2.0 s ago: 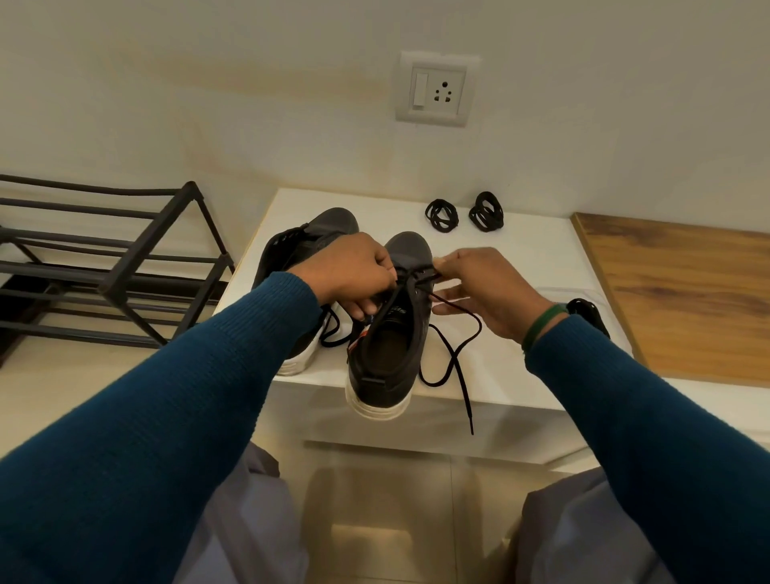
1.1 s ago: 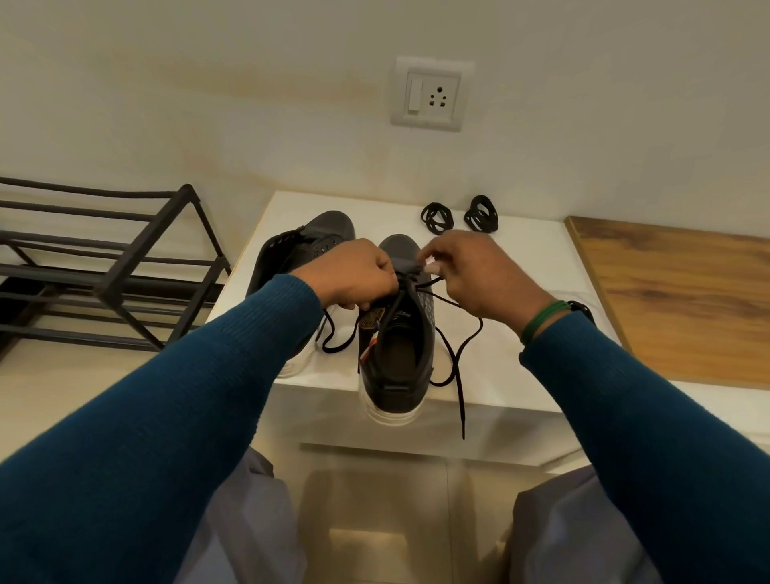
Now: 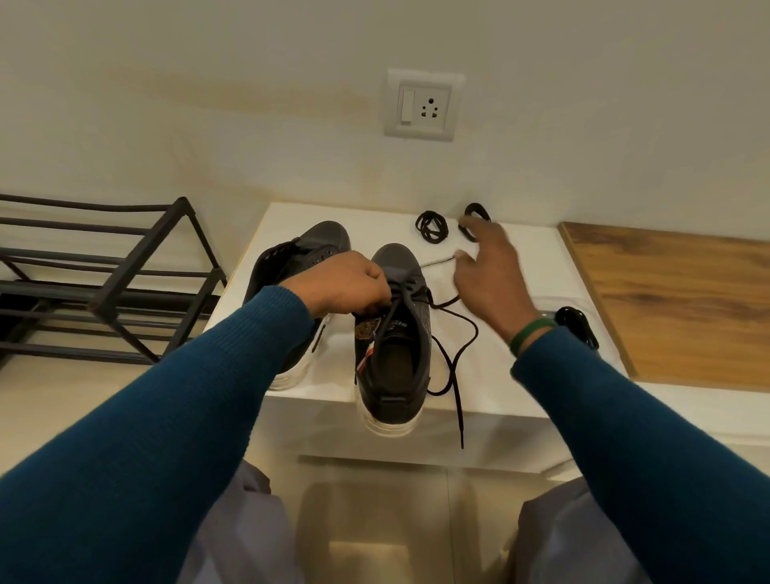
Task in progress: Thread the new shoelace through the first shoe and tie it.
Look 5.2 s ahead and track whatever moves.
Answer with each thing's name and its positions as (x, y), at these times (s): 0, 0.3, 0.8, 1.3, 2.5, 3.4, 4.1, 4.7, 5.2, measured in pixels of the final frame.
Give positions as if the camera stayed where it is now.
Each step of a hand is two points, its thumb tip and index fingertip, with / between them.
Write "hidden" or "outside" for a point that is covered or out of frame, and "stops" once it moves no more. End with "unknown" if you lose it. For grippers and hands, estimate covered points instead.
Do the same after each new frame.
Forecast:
black shoelace: (445, 308) (441, 344) (449, 312) (447, 328) (438, 322) (407, 281) (418, 285) (396, 288) (415, 280)
left hand: (387, 296)/(382, 304) (387, 294)/(386, 304) (390, 291)/(390, 297) (378, 283)/(385, 289) (405, 264)/(399, 271) (347, 196)/(352, 199) (406, 233)/(396, 242) (392, 305)/(378, 309) (377, 293)/(373, 302)
right hand: (451, 258)/(435, 232) (415, 283)/(403, 287) (469, 256)/(471, 246) (420, 285)/(413, 291) (428, 283)/(420, 282) (433, 285)/(423, 278) (427, 282)/(424, 275) (400, 292)/(400, 288) (429, 272)/(429, 262)

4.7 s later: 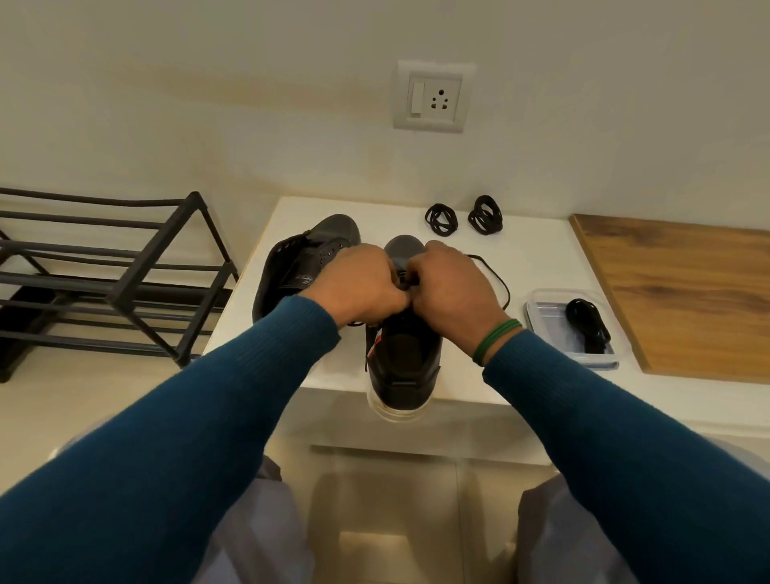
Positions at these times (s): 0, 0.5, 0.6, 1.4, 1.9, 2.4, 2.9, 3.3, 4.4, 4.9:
black shoelace: (407, 279) (426, 271) (417, 273) (415, 272) (450, 275) (424, 272) (452, 291) (459, 296) (489, 274) (489, 273)
left hand: (403, 296)/(389, 301) (387, 284)/(383, 293) (390, 285)/(389, 291) (384, 291)/(387, 293) (382, 280)/(385, 283) (384, 285)/(391, 281) (384, 286)/(393, 286) (386, 284)/(392, 288) (374, 287)/(390, 287) (370, 283)/(393, 282)
right hand: (411, 284)/(410, 280) (440, 264)/(440, 254) (405, 272)/(405, 258) (424, 261)/(432, 236) (516, 218)/(506, 213) (432, 242)/(427, 249) (468, 316)/(464, 319) (489, 323)/(500, 330) (408, 267)/(407, 278) (406, 274)/(406, 272)

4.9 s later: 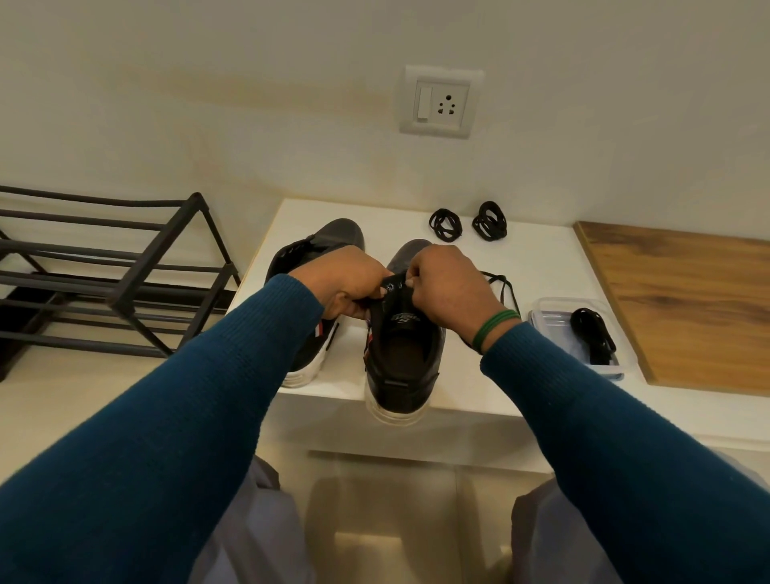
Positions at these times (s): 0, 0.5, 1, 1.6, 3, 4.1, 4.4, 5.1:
dark grey sneaker with white sole: (404, 334) (407, 331) (407, 332) (409, 331) (420, 330) stops
black shoelace: (496, 282) (494, 282) (388, 274) (394, 281) (399, 290) (443, 284) (434, 284) (438, 287)
left hand: (375, 291)/(398, 289) (393, 272)/(396, 286) (367, 199)/(377, 203) (395, 236)/(381, 236) (364, 222)/(388, 200) (400, 290)/(391, 300) (410, 271)/(413, 277) (405, 281)/(419, 288)
right hand: (411, 282)/(411, 279) (409, 279)/(404, 268) (400, 270)/(403, 277) (407, 288)/(407, 283) (438, 290)/(432, 293) (466, 290)/(456, 284) (455, 284)/(447, 288) (459, 286)/(450, 288)

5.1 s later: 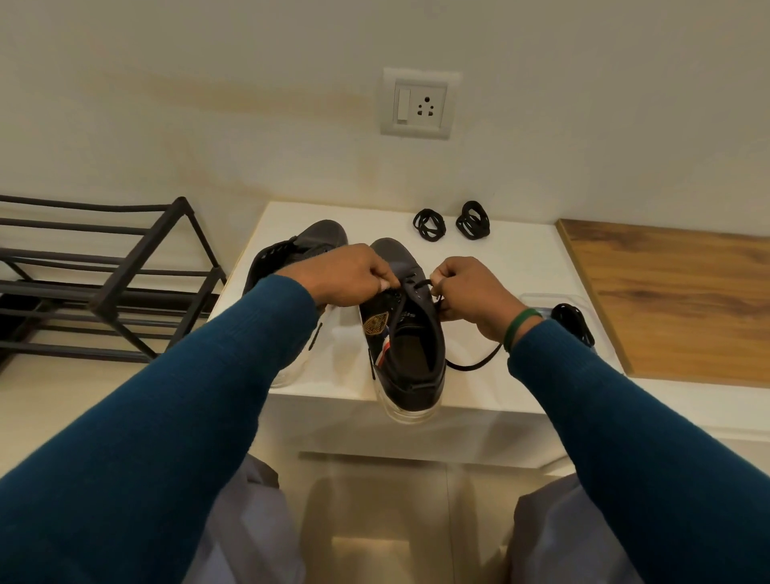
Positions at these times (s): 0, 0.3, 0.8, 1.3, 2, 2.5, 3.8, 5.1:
black shoelace: (419, 285) (415, 282) (422, 289) (422, 284) (439, 296) (435, 283) (452, 308) (457, 340)
left hand: (386, 279)/(400, 286) (353, 262)/(368, 244) (398, 276)/(415, 274) (414, 287)/(419, 267) (417, 289)/(425, 278) (413, 297)/(419, 279) (404, 288)/(398, 296) (374, 294)/(384, 304)
right hand: (440, 284)/(431, 285) (423, 255)/(434, 261) (435, 295)/(422, 297) (430, 291)/(419, 296) (443, 276)/(449, 287) (440, 285)/(444, 294) (455, 279)/(447, 273) (395, 287)/(387, 283)

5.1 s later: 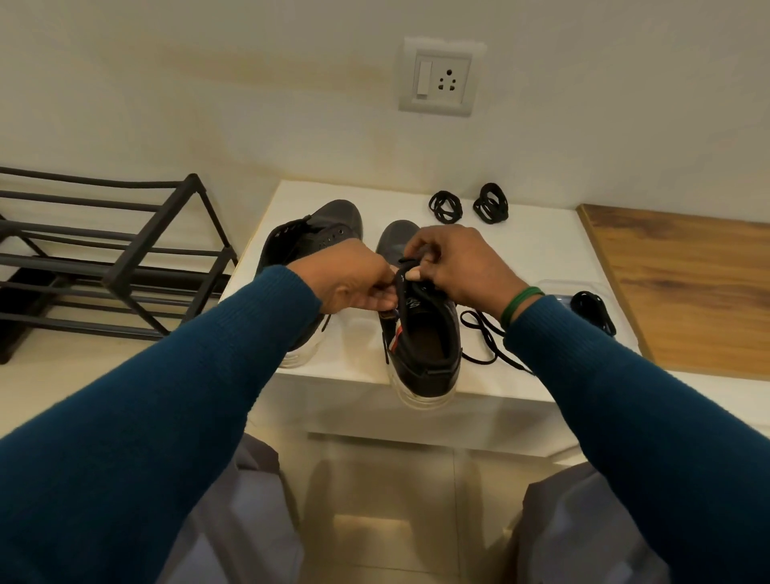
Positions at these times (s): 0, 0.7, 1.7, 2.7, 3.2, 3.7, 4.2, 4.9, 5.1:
black shoelace: (474, 325) (391, 257) (392, 259) (371, 296) (428, 276) (430, 273) (432, 277) (459, 284) (458, 304)
left hand: (389, 276)/(399, 286) (329, 127)/(322, 151) (393, 185)/(366, 225) (392, 231)/(396, 249) (423, 268)/(436, 257) (424, 275)/(437, 252) (427, 281)/(437, 261) (426, 283)/(430, 267) (423, 282)/(426, 268)
right hand: (411, 270)/(403, 265) (395, 270)/(402, 272) (397, 275)/(393, 261) (439, 280)/(433, 281) (442, 282)/(435, 285) (445, 282)/(437, 283) (448, 273)/(436, 277) (514, 196)/(503, 216) (436, 274)/(450, 287)

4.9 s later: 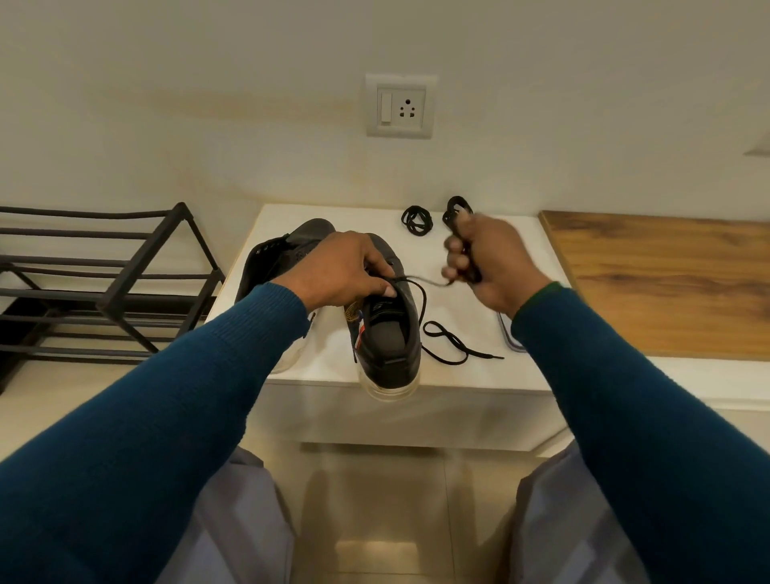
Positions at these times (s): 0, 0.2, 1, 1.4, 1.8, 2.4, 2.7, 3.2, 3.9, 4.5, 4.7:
black shoelace: (421, 285) (422, 303) (430, 294) (416, 289) (441, 310) (422, 286) (428, 309) (427, 331) (364, 282) (433, 339) (340, 256)
left hand: (393, 287)/(397, 273) (390, 286)/(394, 273) (386, 280)/(391, 274) (385, 279)/(390, 274) (386, 280)/(391, 273) (376, 285)/(359, 291) (365, 291)/(365, 292) (354, 289)/(360, 292) (350, 280)/(360, 291) (349, 243)/(337, 268) (290, 162)/(278, 181)
right hand: (463, 205)/(454, 223) (401, 278)/(414, 289) (442, 260)/(438, 270) (428, 302)/(423, 318) (469, 278)/(464, 273) (457, 231)/(459, 219) (414, 237)/(406, 240) (369, 281)/(377, 285) (370, 288)/(376, 290) (353, 282)/(359, 278) (353, 292)/(361, 282)

